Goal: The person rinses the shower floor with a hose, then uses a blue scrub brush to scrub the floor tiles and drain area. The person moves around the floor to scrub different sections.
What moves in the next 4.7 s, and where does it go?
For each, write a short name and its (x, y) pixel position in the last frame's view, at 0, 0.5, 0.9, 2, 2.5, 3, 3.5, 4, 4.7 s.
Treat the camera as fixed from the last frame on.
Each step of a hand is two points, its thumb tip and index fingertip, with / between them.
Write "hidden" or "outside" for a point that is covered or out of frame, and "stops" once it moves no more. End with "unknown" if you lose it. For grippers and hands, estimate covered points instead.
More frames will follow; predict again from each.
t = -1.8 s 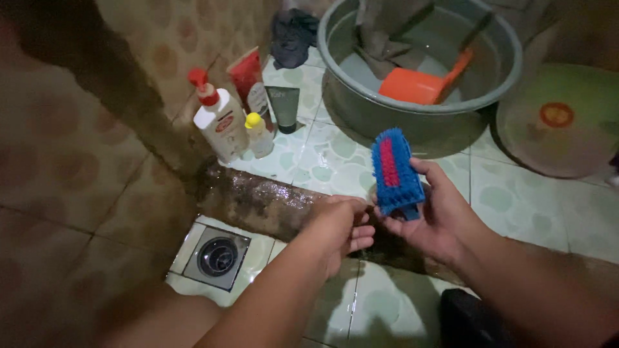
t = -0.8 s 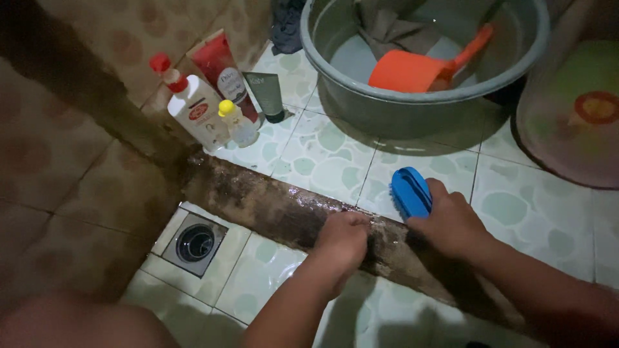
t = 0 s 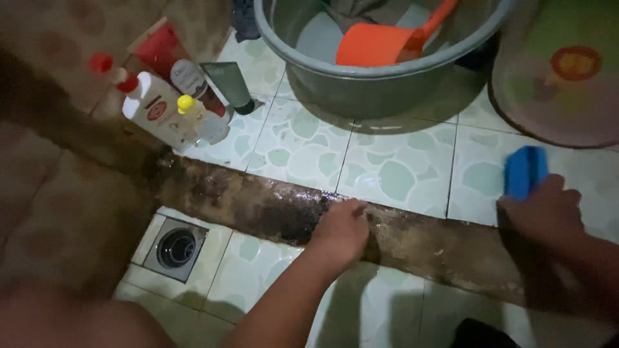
blue scrub brush: (526, 173) (433, 161) (462, 169) (541, 171) (535, 167) (539, 173) (463, 173) (604, 174) (585, 163)
left hand: (360, 219)/(363, 205) (365, 216)/(366, 199) (360, 220)/(363, 201) (341, 236)/(364, 188) (339, 232)/(360, 187) (346, 234)/(367, 190) (363, 238)/(372, 192) (378, 233)/(368, 189) (384, 247)/(375, 197)
right hand: (503, 204)/(556, 190) (420, 195)/(453, 168) (445, 201)/(485, 178) (515, 205)/(571, 193) (508, 201)/(567, 189) (514, 208)/(568, 192) (456, 209)/(486, 175) (576, 204)/outside (554, 191)/(606, 180)

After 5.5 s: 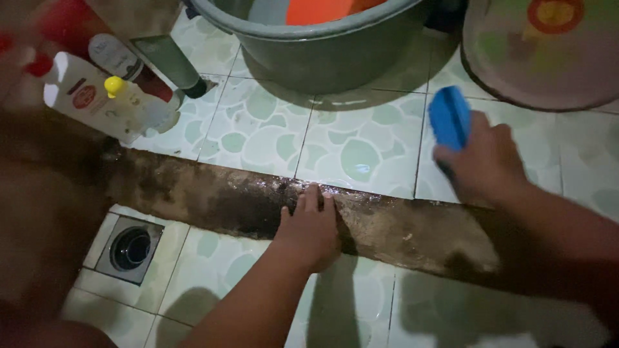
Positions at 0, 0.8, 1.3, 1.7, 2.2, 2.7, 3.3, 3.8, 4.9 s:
blue scrub brush: (450, 119) (347, 144) (402, 108) (302, 141) (413, 91) (282, 128) (362, 92) (268, 122) (194, 119)
left hand: (332, 245)/(324, 193) (320, 242)/(320, 189) (277, 250)/(277, 198) (275, 251)/(267, 198) (275, 247)/(262, 197) (274, 245)/(257, 196) (276, 226)/(261, 186) (275, 148)/(257, 124) (211, 143)/(170, 115)
right hand: (435, 153)/(473, 125) (344, 180)/(365, 135) (382, 142)/(425, 111) (302, 173)/(325, 131) (394, 123)/(438, 104) (284, 164)/(303, 120) (344, 125)/(382, 109) (300, 187)/(294, 124) (318, 175)/(309, 139)

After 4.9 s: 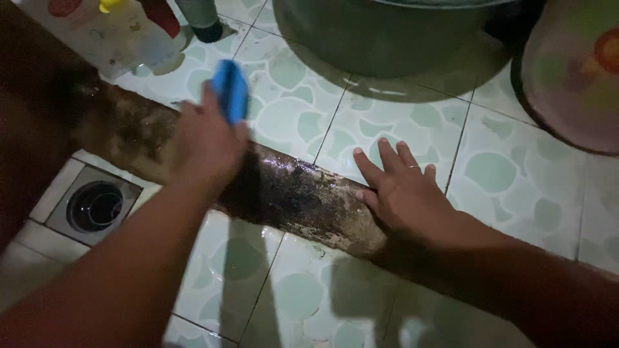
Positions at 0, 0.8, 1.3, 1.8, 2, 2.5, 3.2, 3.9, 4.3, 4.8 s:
blue scrub brush: (229, 93) (274, 166) (177, 135) (198, 161) (279, 184) (220, 142) (168, 140) (312, 220) (310, 228) (414, 169)
left hand: (242, 127)/(202, 81) (282, 204)/(251, 156) (196, 170)/(144, 123) (223, 193)/(171, 161) (286, 223)/(255, 176) (235, 179)/(198, 139) (192, 172)/(142, 139) (307, 252)/(289, 199) (298, 250)/(286, 207) (294, 253)/(277, 205)
right hand: (358, 195)/(355, 151) (354, 195)/(353, 152) (355, 201)/(355, 158) (350, 201)/(350, 156) (352, 199)/(352, 153) (362, 205)/(358, 166) (356, 208)/(349, 159) (335, 235)/(307, 165) (332, 255)/(320, 215) (397, 215)/(436, 159)

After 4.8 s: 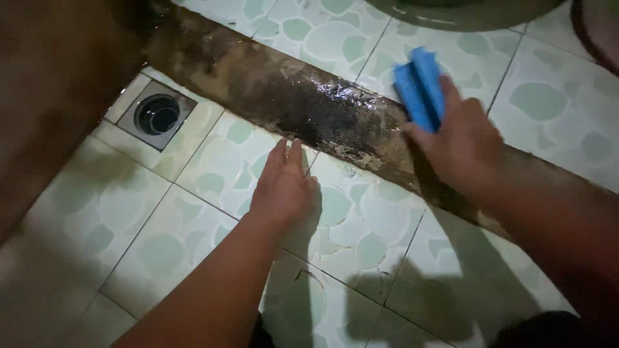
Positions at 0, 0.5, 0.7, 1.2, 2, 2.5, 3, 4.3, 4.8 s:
blue scrub brush: (421, 91) (467, 122) (435, 138) (433, 153) (426, 147) (415, 142) (459, 178) (415, 247) (578, 274)
left hand: (313, 181)/(295, 140) (312, 181)/(298, 133) (305, 180)/(295, 129) (283, 179)/(286, 135) (262, 183)/(270, 141) (278, 195)/(286, 151) (320, 200)/(325, 161) (380, 233)/(387, 188) (392, 242)/(403, 196)
right hand: (405, 135)/(441, 80) (441, 153)/(501, 116) (419, 176)/(461, 132) (417, 189)/(461, 165) (409, 186)/(450, 158) (391, 185)/(431, 155) (433, 217)/(489, 170) (404, 281)/(430, 228) (542, 292)/(569, 295)

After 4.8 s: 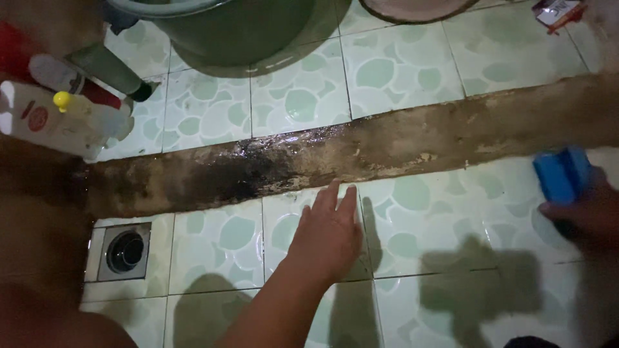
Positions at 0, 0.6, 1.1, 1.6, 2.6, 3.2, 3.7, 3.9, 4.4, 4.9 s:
blue scrub brush: (563, 176) (477, 187) (508, 187) (539, 188) (367, 221) (349, 237) (354, 244) (348, 246) (333, 221) (282, 315)
left hand: (355, 230)/(349, 187) (364, 232)/(355, 191) (370, 237)/(357, 197) (362, 248)/(348, 205) outside/(257, 316) outside outside outside outside outside
right hand: (542, 208)/(569, 199) (469, 218)/(506, 177) unknown

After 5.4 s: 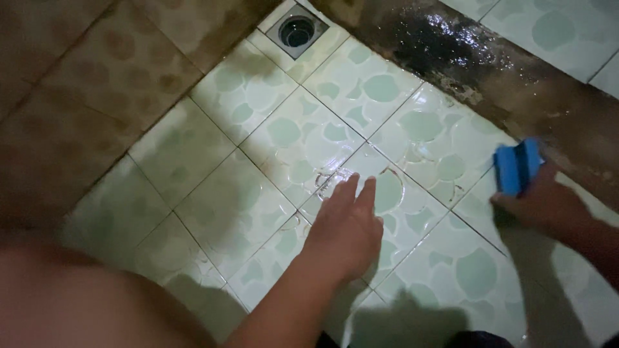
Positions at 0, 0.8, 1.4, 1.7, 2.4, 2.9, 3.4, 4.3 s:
blue scrub brush: (517, 168) (559, 217) (532, 226) (517, 226) outside (558, 244) (509, 233) (422, 214)
left hand: (377, 219)/(368, 179) (389, 223)/(382, 181) (431, 231)/(431, 189) (440, 234)/(443, 192) (468, 242)/(479, 200) (476, 249)/(485, 205) (468, 247)/(477, 203) (395, 231)/(394, 191)
right hand: (496, 202)/(542, 179) (528, 244)/(584, 239) (504, 247)/(561, 244) (491, 254)/(537, 247) (609, 327)/outside (529, 272)/(581, 263) unknown

